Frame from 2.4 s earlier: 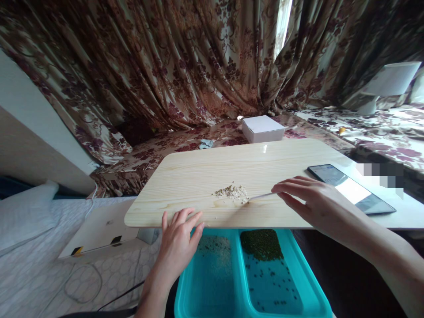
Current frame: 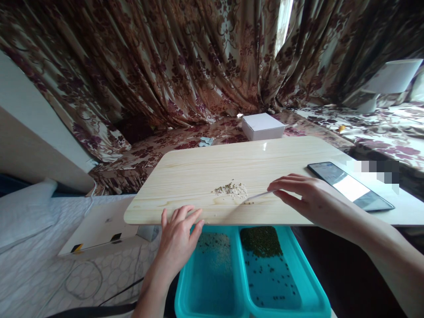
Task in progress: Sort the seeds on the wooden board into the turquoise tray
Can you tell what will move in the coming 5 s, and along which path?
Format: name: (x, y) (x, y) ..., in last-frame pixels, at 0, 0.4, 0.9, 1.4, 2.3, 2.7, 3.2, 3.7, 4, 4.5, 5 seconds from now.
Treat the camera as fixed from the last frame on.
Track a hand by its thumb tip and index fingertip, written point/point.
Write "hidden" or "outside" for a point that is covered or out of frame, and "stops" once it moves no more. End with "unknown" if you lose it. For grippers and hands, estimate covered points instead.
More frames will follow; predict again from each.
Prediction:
white paper card: (261, 194) (265, 200) (277, 209) (271, 198) (279, 216) (258, 188) (253, 191) (256, 192) (256, 194) (260, 210) (263, 203)
right hand: (275, 188)/(266, 193) (282, 192)/(271, 197) (297, 201)/(286, 208) (287, 190)/(276, 192) (298, 205)/(285, 211) (271, 183)/(261, 183) (264, 184)/(256, 186) (268, 187)/(260, 190) (270, 188)/(262, 191) (273, 200)/(265, 205) (275, 192)/(265, 191)

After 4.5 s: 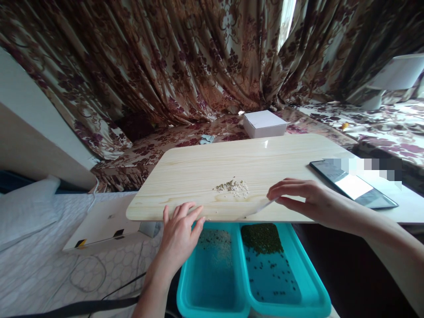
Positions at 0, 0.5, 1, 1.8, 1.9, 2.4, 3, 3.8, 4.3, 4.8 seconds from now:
white paper card: (262, 207) (265, 200) (240, 204) (264, 187) (262, 189) (261, 181) (290, 195) (246, 205) (233, 202) (229, 211)
right hand: (276, 197)/(267, 202) (277, 189)/(267, 188) (246, 187)/(241, 191) (280, 181)/(270, 183) (278, 183)/(268, 185) (277, 177)/(267, 177) (298, 179)/(292, 180) (253, 193)/(248, 190) (245, 199)/(237, 201) (240, 212)/(234, 217)

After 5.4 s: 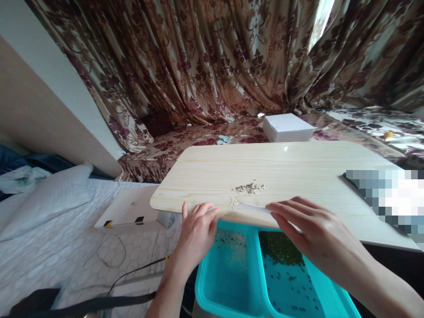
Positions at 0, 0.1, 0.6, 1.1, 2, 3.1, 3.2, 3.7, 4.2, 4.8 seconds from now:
white paper card: (258, 209) (261, 206) (276, 188) (278, 190) (283, 194) (276, 190) (278, 192) (278, 190) (281, 193) (280, 196)
right hand: (275, 212)/(265, 211) (279, 206)/(269, 205) (293, 186)/(280, 186) (299, 187)/(285, 190) (304, 189)/(291, 193) (296, 185)/(282, 188) (295, 185)/(283, 188) (295, 185)/(283, 189) (301, 188)/(289, 191) (300, 192)/(288, 194)

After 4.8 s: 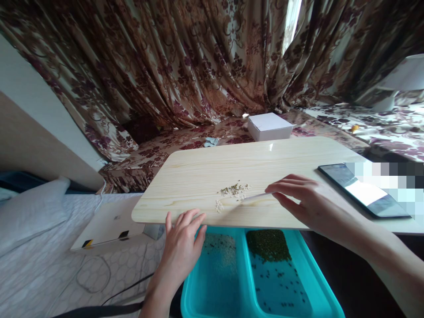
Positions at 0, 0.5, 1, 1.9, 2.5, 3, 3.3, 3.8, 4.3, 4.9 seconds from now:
white paper card: (258, 196) (256, 195) (251, 192) (242, 199) (242, 205) (232, 224) (242, 221) (254, 207) (260, 191) (260, 192)
right hand: (275, 190)/(265, 193) (272, 188)/(262, 191) (268, 186)/(258, 190) (258, 188)/(248, 195) (258, 189)/(248, 200) (244, 198)/(232, 212) (255, 199)/(243, 212) (272, 189)/(260, 196) (276, 181)/(265, 183) (276, 183)/(264, 185)

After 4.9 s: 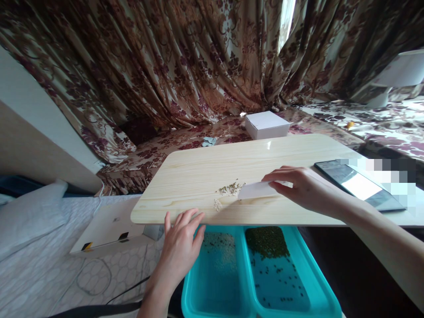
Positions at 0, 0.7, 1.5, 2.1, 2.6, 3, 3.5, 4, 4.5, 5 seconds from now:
white paper card: (257, 190) (259, 202) (224, 217) (220, 205) (216, 209) (215, 223) (220, 196) (214, 226) (254, 182) (256, 189)
left hand: (199, 224)/(207, 215) (199, 223)/(206, 215) (189, 225)/(196, 216) (189, 225)/(196, 218) (188, 226)/(197, 217) (190, 224)/(197, 217) (189, 225)/(196, 215) (190, 224)/(197, 216) (209, 225)/(215, 214) (207, 226)/(215, 214)
right hand: (272, 181)/(261, 182) (279, 199)/(263, 201) (238, 216)/(231, 224) (234, 201)/(227, 205) (229, 205)/(222, 208) (229, 215)/(223, 219) (234, 193)/(225, 194) (230, 224)/(225, 232) (272, 177)/(261, 179) (273, 183)/(262, 187)

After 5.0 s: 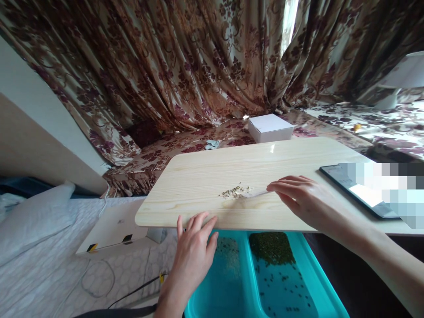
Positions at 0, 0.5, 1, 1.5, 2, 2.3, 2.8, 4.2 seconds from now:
white paper card: (260, 193) (270, 197) (273, 199) (278, 202) (277, 202) (282, 204) (281, 213) (269, 202)
right hand: (277, 188)/(266, 191) (295, 190)/(279, 193) (298, 191)/(283, 195) (307, 193)/(289, 197) (303, 194)/(288, 200) (309, 196)/(292, 201) (311, 206)/(292, 209) (288, 196)/(276, 198)

